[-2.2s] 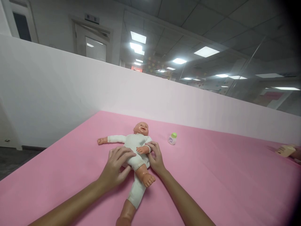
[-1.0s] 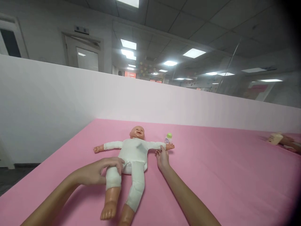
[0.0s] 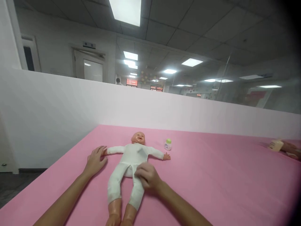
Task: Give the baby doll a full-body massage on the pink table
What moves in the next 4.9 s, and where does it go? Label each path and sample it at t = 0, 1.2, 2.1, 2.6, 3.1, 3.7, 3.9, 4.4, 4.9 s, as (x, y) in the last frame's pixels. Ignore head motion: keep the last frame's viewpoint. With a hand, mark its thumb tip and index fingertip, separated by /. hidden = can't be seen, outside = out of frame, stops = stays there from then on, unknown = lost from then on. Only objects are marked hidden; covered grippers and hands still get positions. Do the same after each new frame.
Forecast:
baby doll in white suit: (132, 163) (133, 164) (132, 165) (135, 165) (137, 167) stops
left hand: (107, 157)/(108, 148) (112, 155)/(112, 152) (114, 157)/(113, 153) (115, 162)/(115, 156) (114, 161)/(116, 154) (119, 155)/(120, 149) (122, 153)/(122, 148) (127, 156)/(123, 151) (127, 154)/(125, 147)
right hand: (141, 173)/(136, 176) (138, 193)/(126, 189) (145, 181)/(140, 174) unknown

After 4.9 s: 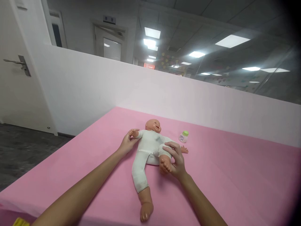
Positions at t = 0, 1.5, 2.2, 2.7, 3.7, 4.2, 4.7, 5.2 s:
left hand: (141, 136)/(139, 130) (141, 137)/(138, 132) (143, 140)/(144, 134) (143, 137)/(142, 131) (145, 141)/(146, 137) (144, 140)/(145, 137) (144, 139)/(145, 134) (143, 138)/(144, 133)
right hand: (165, 157)/(163, 149) (154, 162)/(146, 152) (157, 152)/(154, 143) (157, 155)/(151, 145) (155, 154)/(152, 144) (154, 154)/(152, 144) (154, 156)/(152, 146) (154, 157)/(151, 146)

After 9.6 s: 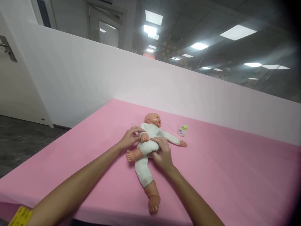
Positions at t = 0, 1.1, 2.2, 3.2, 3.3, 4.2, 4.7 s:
left hand: (144, 136)/(146, 132) (142, 132)/(141, 128) (140, 137)/(138, 132) (134, 136)/(135, 130) (133, 136)/(135, 130) (130, 136)/(131, 135) (129, 136)/(131, 135)
right hand: (156, 151)/(151, 141) (162, 154)/(156, 149) (163, 157)/(159, 157) (167, 138)/(173, 147) (168, 138)/(171, 147) (168, 137)/(166, 144) (165, 139)/(168, 146)

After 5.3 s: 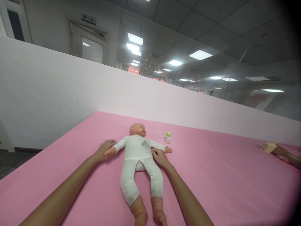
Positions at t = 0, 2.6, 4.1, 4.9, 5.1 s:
left hand: (116, 153)/(118, 149) (119, 144)/(114, 150) (115, 143)/(109, 148) (113, 139)/(112, 146) (112, 141)/(113, 145)
right hand: (152, 150)/(154, 157) (148, 152)/(154, 159) (152, 147)/(156, 156) (154, 146)/(151, 150) (153, 147)/(151, 151)

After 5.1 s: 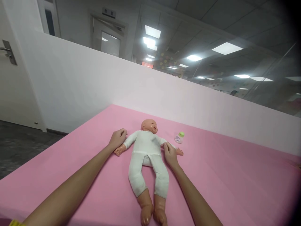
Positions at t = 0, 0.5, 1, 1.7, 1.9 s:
left hand: (126, 132)/(126, 136) (132, 133)/(127, 139) (141, 142)/(142, 139) (140, 141)/(138, 140) (140, 141)/(139, 142)
right hand: (165, 143)/(162, 147) (163, 144)/(165, 152) (166, 141)/(161, 141) (162, 145)/(160, 145) (162, 145)/(162, 146)

